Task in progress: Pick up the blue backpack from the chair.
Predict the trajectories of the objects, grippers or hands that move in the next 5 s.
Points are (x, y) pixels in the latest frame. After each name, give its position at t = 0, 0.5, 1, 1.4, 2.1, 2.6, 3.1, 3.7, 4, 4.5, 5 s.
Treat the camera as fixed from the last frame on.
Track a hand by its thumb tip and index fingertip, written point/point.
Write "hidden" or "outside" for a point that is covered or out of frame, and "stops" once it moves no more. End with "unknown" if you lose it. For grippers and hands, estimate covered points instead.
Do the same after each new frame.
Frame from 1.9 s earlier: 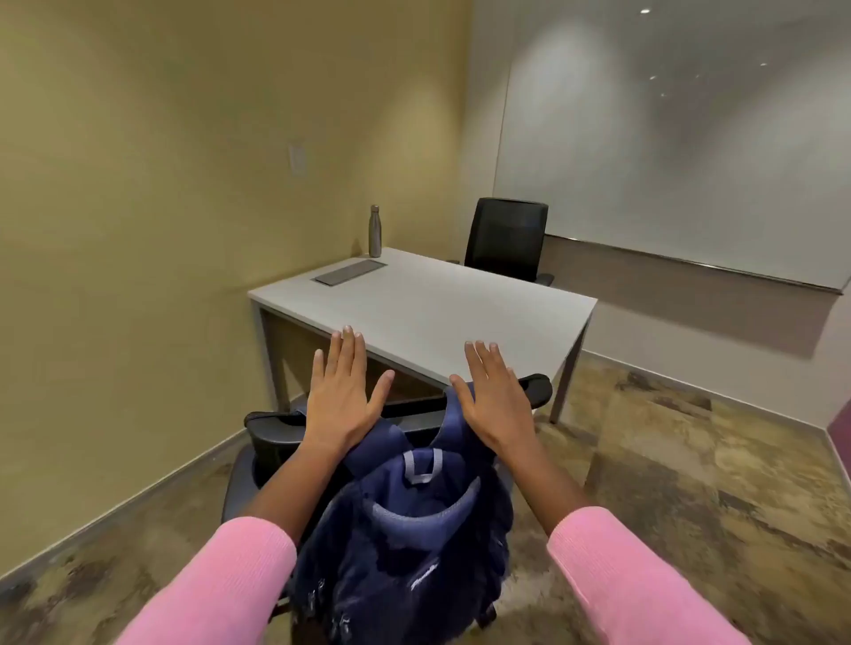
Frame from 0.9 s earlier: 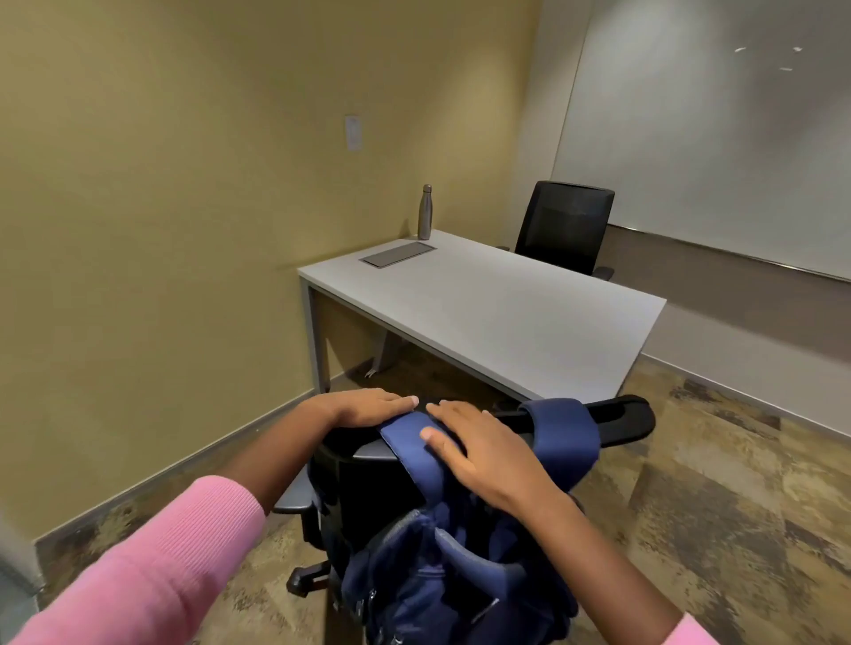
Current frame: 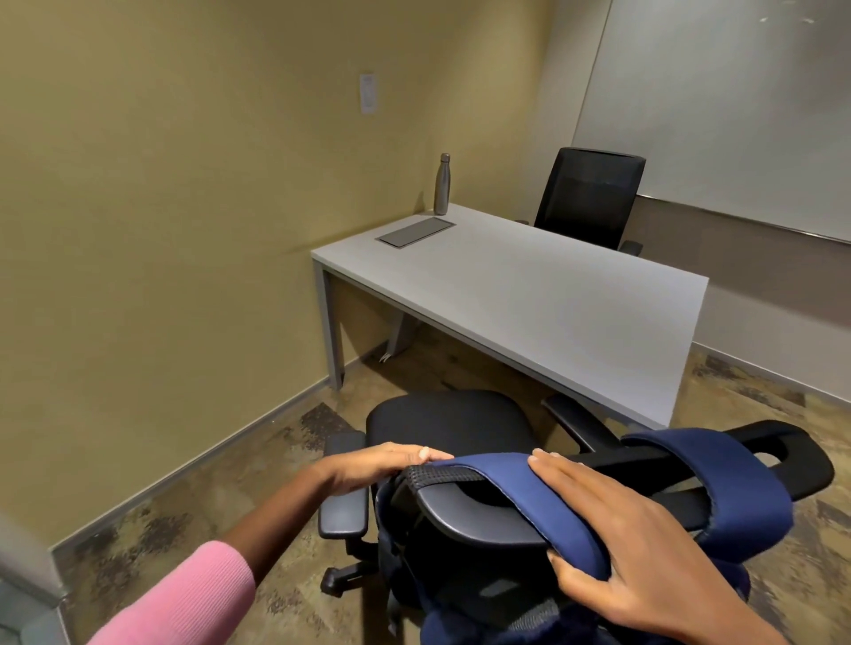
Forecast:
navy blue backpack: (572, 625) (563, 617) (566, 637) (558, 639) outside outside outside outside outside outside outside
left hand: (442, 453)/(454, 459) (496, 513)/(525, 438) (494, 519)/(519, 448) (500, 529)/(499, 442) (426, 496)/(444, 447) (444, 539)/(444, 470) (501, 503)/(490, 505) (584, 595)/(597, 529) (658, 643)/(692, 561) (691, 613)/(715, 574) (721, 568)/(741, 525)
right hand: (537, 562)/(526, 447) (536, 565)/(521, 449) (548, 566)/(520, 467) (540, 577)/(512, 479) (524, 571)/(496, 497) (527, 565)/(500, 506) (557, 578)/(520, 512) outside/(698, 642) (697, 635)/(715, 621) (708, 618)/(768, 627) (772, 557)/(690, 439)

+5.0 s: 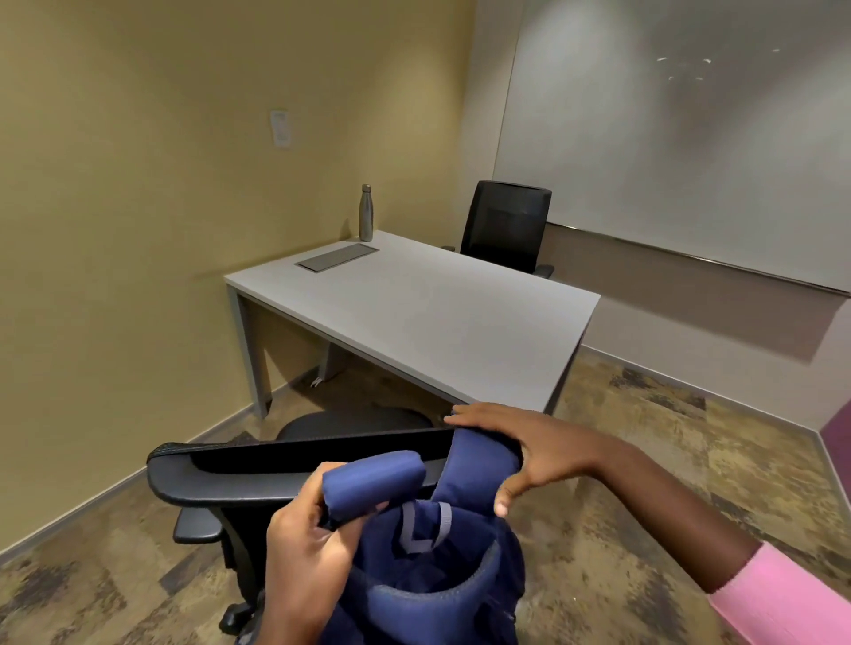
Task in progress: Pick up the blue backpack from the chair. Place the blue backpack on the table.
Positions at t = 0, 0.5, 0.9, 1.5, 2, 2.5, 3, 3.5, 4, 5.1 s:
navy blue backpack: (419, 598) (410, 586) (448, 604) outside outside outside outside outside outside outside
left hand: (395, 512)/(401, 472) (387, 502)/(388, 458) (430, 517)/(430, 472) (423, 544)/(426, 520) (360, 505)/(349, 491) (232, 384)/(196, 347) outside outside outside outside
right hand: (486, 510)/(443, 417) (495, 489)/(455, 423) (585, 455)/(528, 423) (548, 601)/(528, 533) (465, 628)/(468, 551) (429, 499)/(440, 471) (299, 438)/(323, 462) (47, 413)/(91, 430) outside (25, 212)/(58, 194)

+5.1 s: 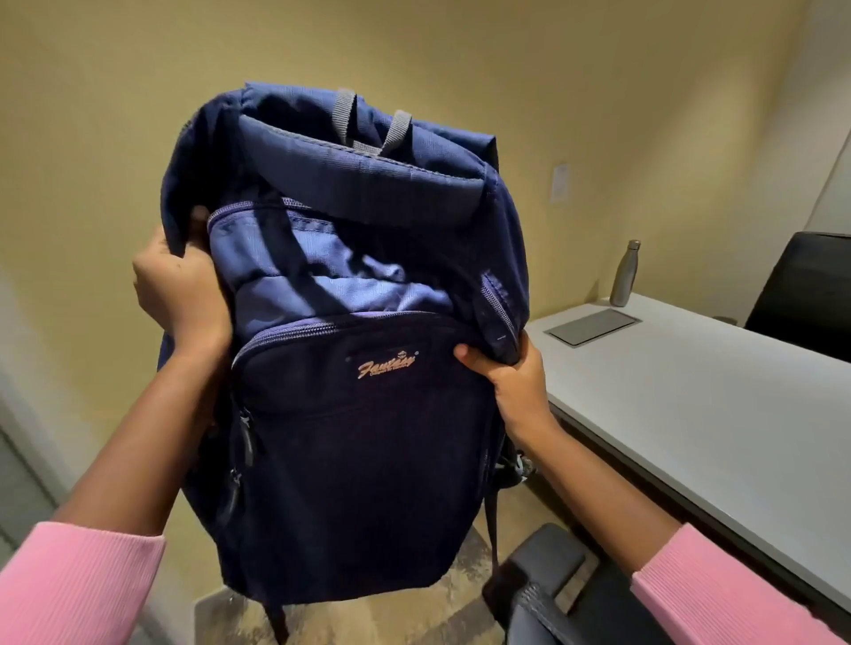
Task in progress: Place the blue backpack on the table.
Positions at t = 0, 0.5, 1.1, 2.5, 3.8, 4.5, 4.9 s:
navy blue backpack: (352, 366) (410, 327) (457, 299) (559, 245) (543, 290) (536, 284) (531, 285)
left hand: (185, 209)/(199, 250) (304, 211)/(305, 240) (387, 204)/(389, 222) (513, 194)/(513, 204) (500, 241)/(502, 249) (500, 234)/(500, 237) (524, 243)/(516, 228)
right hand: (453, 351)/(475, 318) (462, 287)/(482, 269) (502, 266)/(514, 254) (599, 219)/(610, 216) (571, 248)/(576, 246) (565, 244)/(567, 243) (568, 254)/(578, 251)

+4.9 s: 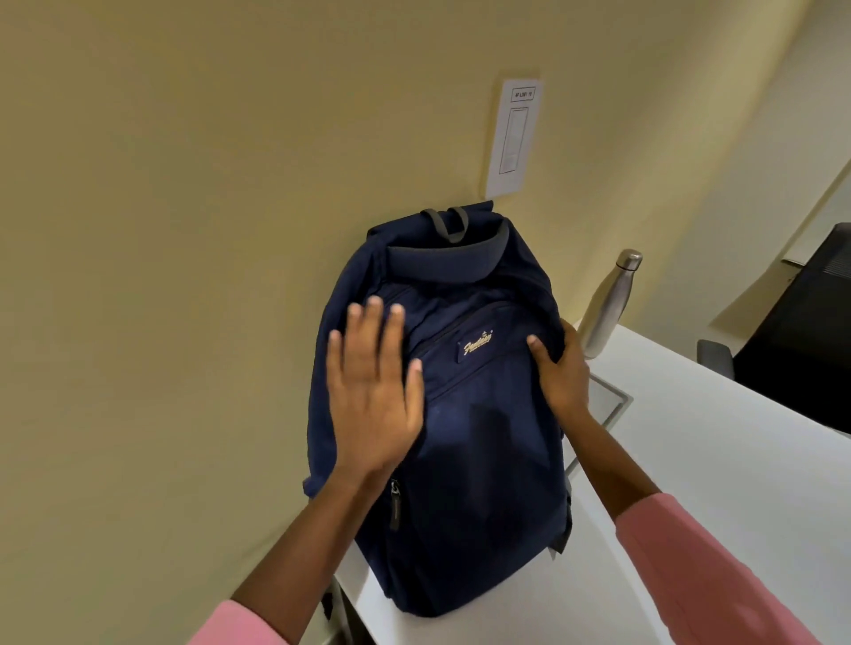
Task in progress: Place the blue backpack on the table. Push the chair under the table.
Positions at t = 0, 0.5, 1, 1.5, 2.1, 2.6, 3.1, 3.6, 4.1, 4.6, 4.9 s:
navy blue backpack: (441, 406) (450, 418) outside stops
left hand: (413, 354)/(386, 302) (438, 442)/(418, 382) (474, 513)/(451, 469) outside/(461, 627) outside unknown
right hand: (532, 334)/(552, 317) (516, 428)/(548, 392) (535, 520)/(566, 487) outside outside unknown

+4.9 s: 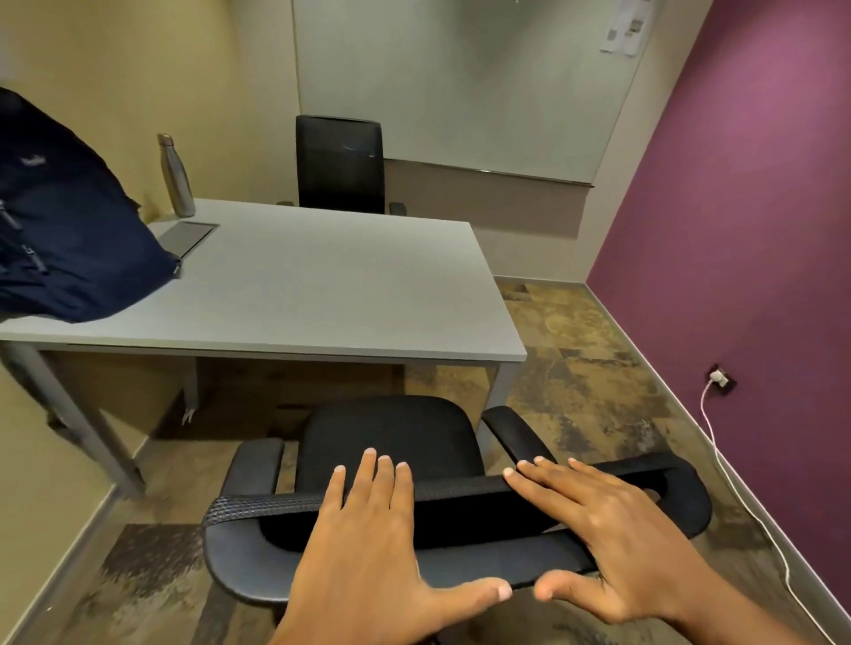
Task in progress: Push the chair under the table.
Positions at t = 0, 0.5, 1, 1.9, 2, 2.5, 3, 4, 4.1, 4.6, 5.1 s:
black office chair: (432, 552) (396, 525) (357, 488) (306, 484) (303, 489) (285, 512) (286, 505) (270, 398) (265, 389) (258, 357) (251, 338)
left hand: (506, 596)/(414, 442) (415, 537)/(365, 419) (329, 445)/(316, 374) (169, 416)/(222, 364) (160, 427)/(215, 372) (141, 493)/(192, 397) (188, 432)/(192, 359) (223, 289)/(219, 277) (217, 281)/(216, 272) (231, 260)/(215, 262) (222, 247)/(210, 248)
right hand: (520, 563)/(504, 473) (440, 526)/(455, 455) (355, 455)/(388, 409) (249, 479)/(279, 416) (244, 489)/(271, 422) (247, 540)/(256, 457) (227, 443)/(292, 408) (263, 304)/(297, 293) (258, 296)/(292, 286) (261, 266)/(287, 267) (257, 256)/(281, 257)

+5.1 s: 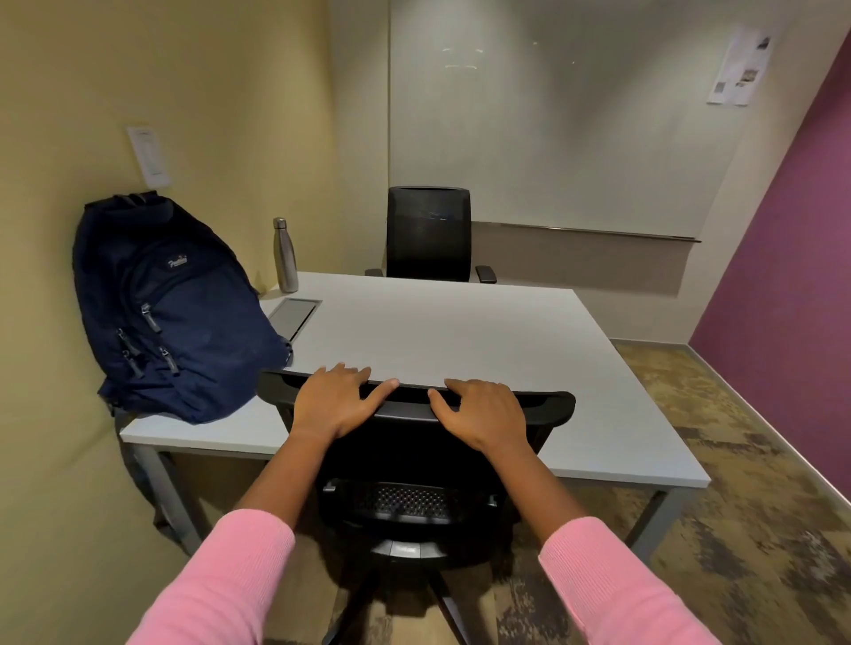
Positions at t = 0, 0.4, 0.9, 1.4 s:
black office chair: (410, 485) (402, 489) (368, 513) (368, 513)
left hand: (392, 381)/(368, 373) (377, 376)/(359, 353) (386, 421)/(348, 364) (373, 455)/(346, 389)
right hand: (430, 391)/(447, 383) (442, 389)/(456, 373) (416, 420)/(445, 374) (411, 437)/(440, 390)

